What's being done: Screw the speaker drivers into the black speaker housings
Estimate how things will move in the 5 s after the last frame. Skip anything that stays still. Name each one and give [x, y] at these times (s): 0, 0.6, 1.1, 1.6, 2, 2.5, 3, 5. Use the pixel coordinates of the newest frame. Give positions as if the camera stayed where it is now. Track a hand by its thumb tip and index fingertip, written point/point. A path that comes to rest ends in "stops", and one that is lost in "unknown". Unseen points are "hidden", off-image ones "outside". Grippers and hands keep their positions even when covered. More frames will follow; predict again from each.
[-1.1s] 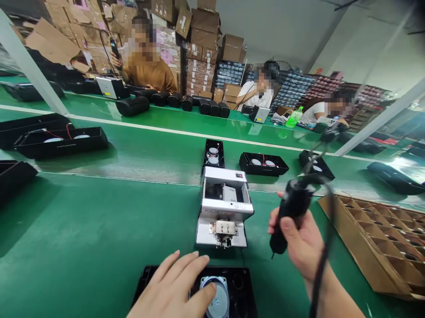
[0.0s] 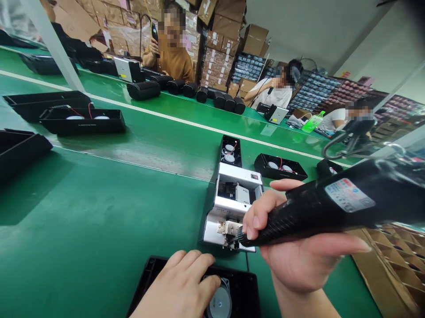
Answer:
black electric screwdriver: [332, 203] [318, 200] [318, 201] [384, 308] [367, 300] [357, 294] [347, 286] [363, 248]
left hand: [216, 316]/[215, 286] outside/[213, 288] outside/[216, 287] [203, 315]/[216, 287] [201, 307]/[217, 292] [202, 304]/[216, 294] [205, 308]/[218, 297] [212, 295]/[211, 285]
right hand: [382, 251]/[273, 188] [366, 240]/[267, 190] [354, 242]/[264, 181] outside/[349, 237] [369, 284]/[302, 238] outside/[292, 236] [328, 277]/[282, 235] outside/[366, 203]

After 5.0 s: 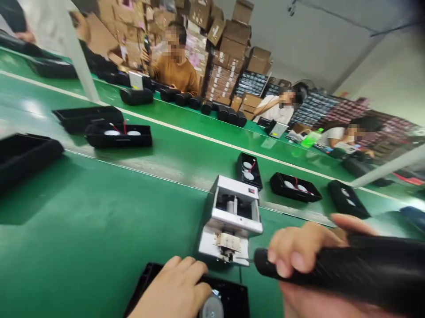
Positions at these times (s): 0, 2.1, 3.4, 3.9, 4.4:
black electric screwdriver: [352, 269] outside hidden [396, 302] [306, 244]
left hand: [206, 310]/[205, 300] outside/[214, 307] [212, 308]/[204, 303] outside/[207, 299] outside/[149, 260]
right hand: [403, 278]/[345, 225] outside unknown

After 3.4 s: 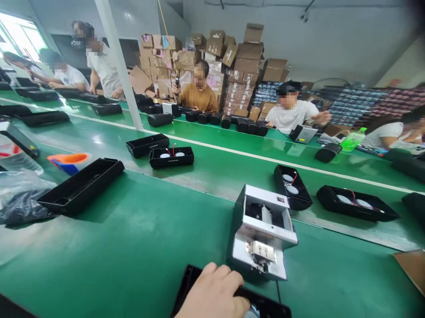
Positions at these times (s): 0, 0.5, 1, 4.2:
black electric screwdriver: hidden [420, 281] [336, 238] outside
left hand: [248, 314]/[240, 308] outside/[242, 304] outside/[189, 257] outside/[194, 258]

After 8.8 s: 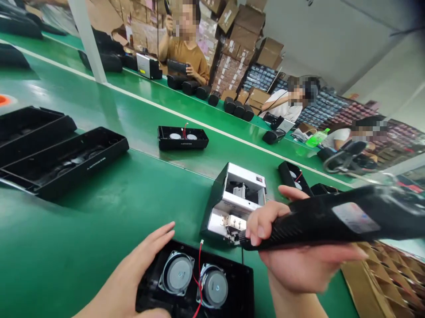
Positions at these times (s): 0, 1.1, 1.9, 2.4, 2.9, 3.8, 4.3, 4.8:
black electric screwdriver: [332, 221] [279, 237] [270, 236] [264, 245] [281, 240] [323, 228] [275, 269] [231, 307]
left hand: [167, 309]/[165, 232] [161, 284]/[182, 268] [162, 290]/[185, 272] [169, 286]/[183, 272] [163, 286]/[180, 273] [165, 289]/[178, 273] [170, 285]/[186, 269] [172, 285]/[187, 269]
right hand: [417, 268]/[286, 191] [328, 262]/[251, 209] [274, 247]/[227, 213] [263, 280]/[213, 231] unknown

